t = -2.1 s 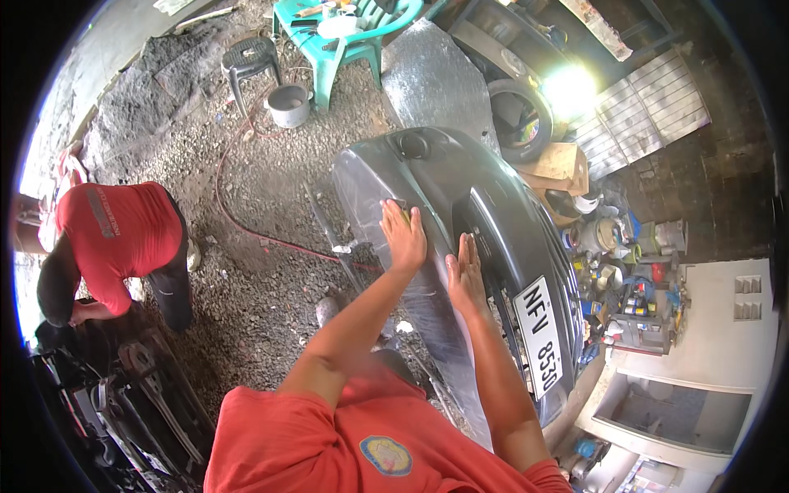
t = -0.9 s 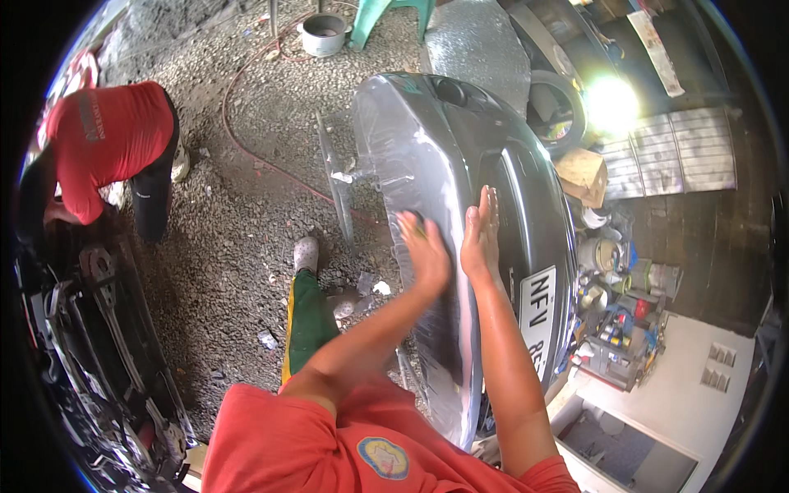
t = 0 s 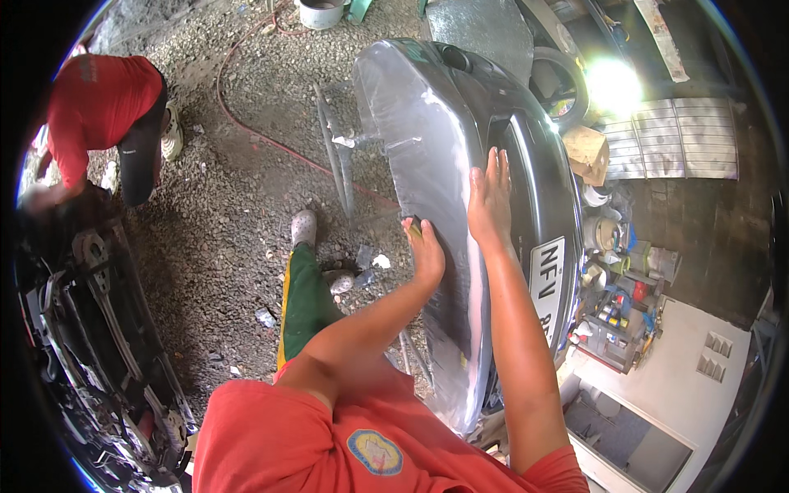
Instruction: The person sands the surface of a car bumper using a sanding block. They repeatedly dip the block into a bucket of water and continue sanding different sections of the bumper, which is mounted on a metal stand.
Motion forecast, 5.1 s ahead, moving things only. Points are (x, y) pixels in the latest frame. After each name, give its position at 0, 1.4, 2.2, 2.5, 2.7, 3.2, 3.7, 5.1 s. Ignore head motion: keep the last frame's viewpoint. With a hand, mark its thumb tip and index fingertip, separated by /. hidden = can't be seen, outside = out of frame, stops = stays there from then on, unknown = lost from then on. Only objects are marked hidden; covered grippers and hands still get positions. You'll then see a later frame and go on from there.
black and yellow sanding block: (415, 228) (457, 240) (458, 196) (467, 253) (464, 204) (480, 244) (476, 269) (419, 91)
left hand: (433, 230)/(413, 226) (471, 255)/(448, 218) (475, 207)/(469, 162) (479, 275)/(484, 229) (479, 217)/(483, 172) (492, 248)/(498, 204) (485, 269)/(497, 229) (433, 95)/(430, 78)
right hand: (478, 172)/(497, 151) (499, 170)/(500, 149) (531, 177)/(516, 156) (538, 186)/(519, 164) (550, 202)/(533, 176) (537, 297)/(539, 274) (531, 300)/(536, 275) (502, 203)/(527, 177)

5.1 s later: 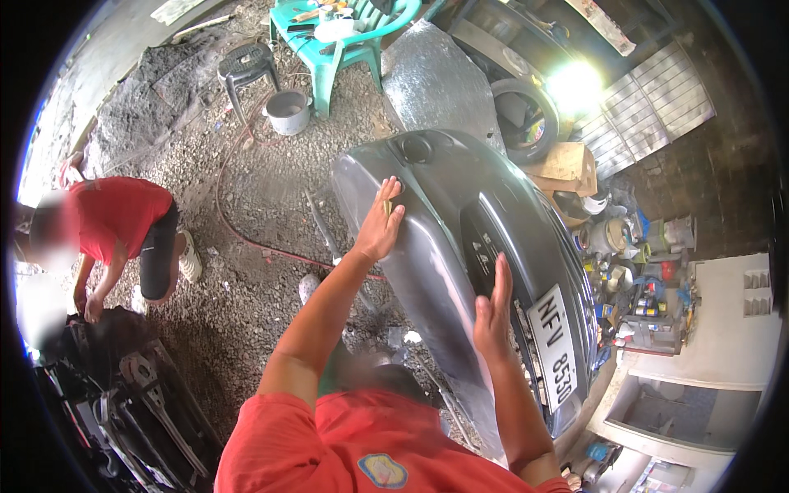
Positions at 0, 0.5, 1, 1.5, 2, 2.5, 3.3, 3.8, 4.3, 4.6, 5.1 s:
black and yellow sanding block: (388, 202) (371, 187) (348, 164) (351, 178) (366, 196) (363, 210) (376, 212) (372, 262) (250, 253) (196, 248) (158, 245)
left hand: (400, 204)/(395, 184) (384, 183)/(377, 167) (357, 157)/(350, 158) (357, 168)/(348, 174) (368, 185)/(355, 186) (365, 201)/(355, 199) (377, 198)/(362, 194) (378, 258)/(372, 247) (220, 277)/(223, 290) (196, 244)/(202, 253) (148, 248)/(152, 260)
right hand: (480, 293)/(500, 257) (415, 219)/(445, 193) (413, 226)/(436, 191) (408, 218)/(436, 192) unknown

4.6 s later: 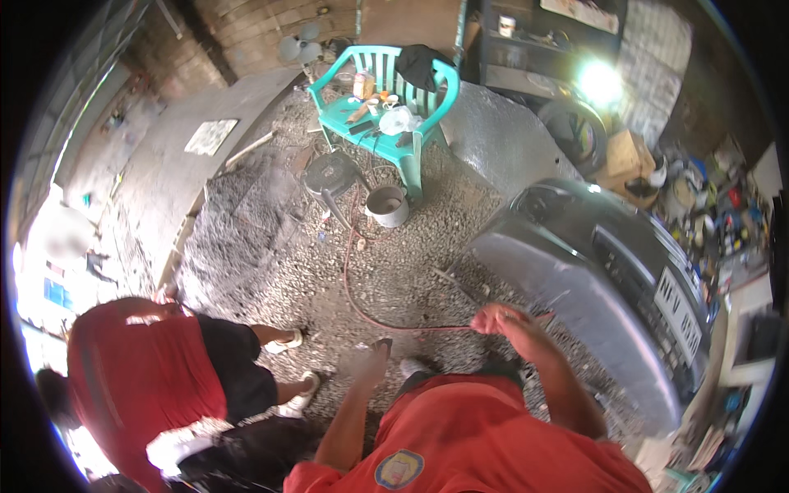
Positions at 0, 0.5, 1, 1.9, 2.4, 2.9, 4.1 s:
black and yellow sanding block: (383, 348) (330, 357) (332, 315) (474, 193) (471, 269) (520, 248) (518, 248)
left hand: (388, 344)/(386, 350) (322, 361)/(325, 370) (334, 315)/(337, 327) (468, 191)/(466, 198) (544, 245)/(560, 249) (623, 301)/(644, 290) (620, 316)/(638, 312)
right hand: (502, 321)/(488, 330) (260, 447)/(300, 412) (338, 219)/(356, 231) (466, 191)/(471, 192) (459, 258)/(480, 276) (523, 235)/(524, 258) (519, 238)/(517, 256)

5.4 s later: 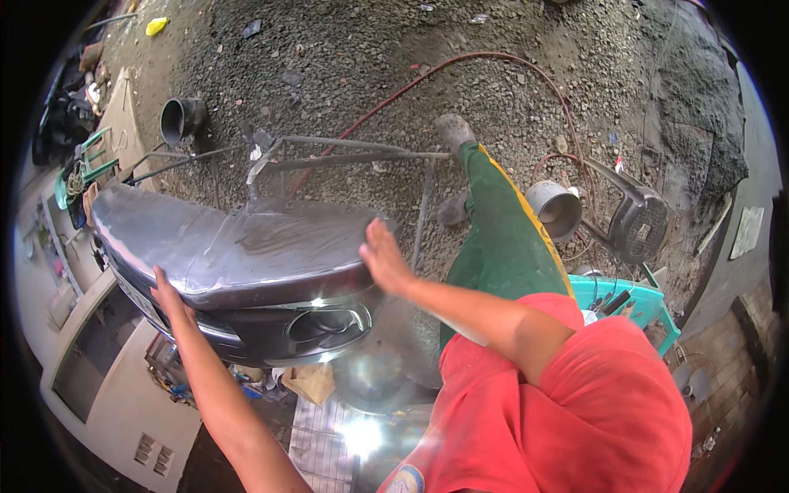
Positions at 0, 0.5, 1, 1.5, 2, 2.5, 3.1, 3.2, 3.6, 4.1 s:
black and yellow sanding block: (380, 235) (376, 238) (242, 234) (243, 226) (263, 229) (263, 226) (263, 250) (257, 234) (311, 234) (340, 221)
left hand: (156, 266)/(157, 271) (156, 266)/(159, 272) (156, 263)/(155, 273) (158, 265)/(158, 277) (161, 270)/(161, 282) stops
right hand: (361, 248)/(370, 224) (360, 249)/(370, 228) (240, 257)/(238, 228) (247, 246)/(246, 218) (253, 246)/(257, 217) (246, 242)/(258, 213) (254, 266)/(254, 234) (250, 257)/(251, 226) (297, 253)/(297, 225) (315, 231)/(324, 208)

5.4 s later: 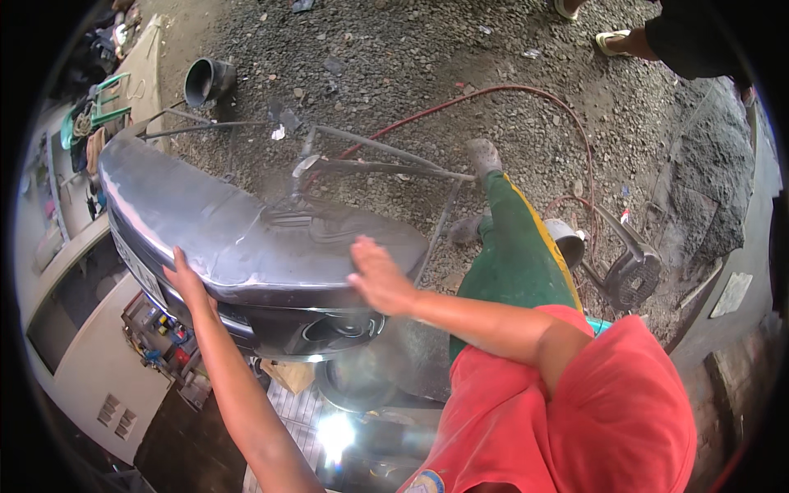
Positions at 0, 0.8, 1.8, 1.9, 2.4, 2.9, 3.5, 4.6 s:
black and yellow sanding block: (366, 259) (303, 252) (267, 215) (273, 231) (247, 218) (243, 214) (245, 210) (266, 228)
left hand: (174, 246)/(169, 257) (177, 240)/(167, 254) (176, 237)/(167, 254) (178, 245)/(170, 261) (186, 265)/(180, 277) unknown
right hand: (358, 265)/(367, 237) (308, 274)/(282, 256) (263, 237)/(263, 206) (269, 254)/(266, 221) (236, 242)/(245, 210) (229, 236)/(242, 213) (254, 225)/(235, 217) (260, 272)/(260, 240)

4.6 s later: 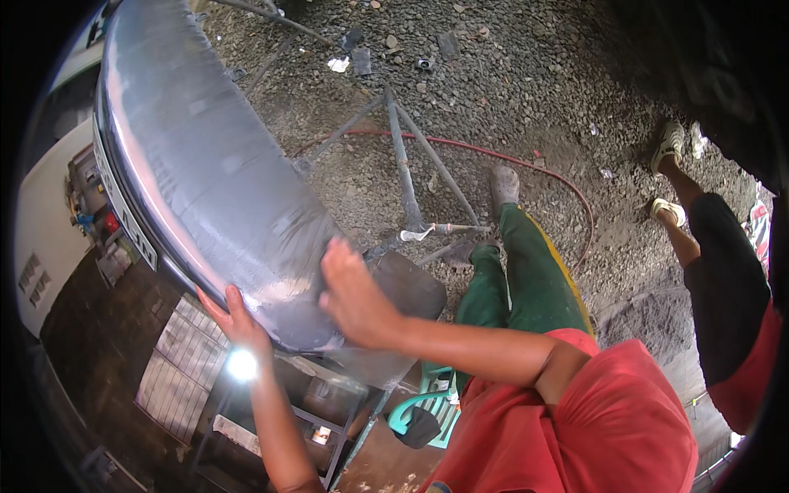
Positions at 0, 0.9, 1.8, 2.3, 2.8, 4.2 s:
black and yellow sanding block: (338, 264) (326, 304) (340, 302) (362, 256) (377, 260) (348, 282)
left hand: (222, 288)/(201, 279) (227, 269)/(197, 258) (216, 254)/(185, 244) stops
right hand: (323, 316)/(325, 272) (331, 330)/(326, 287) (347, 316)/(342, 278) (359, 284)/(363, 243) (372, 294)/(377, 255) (342, 308)/(340, 269)

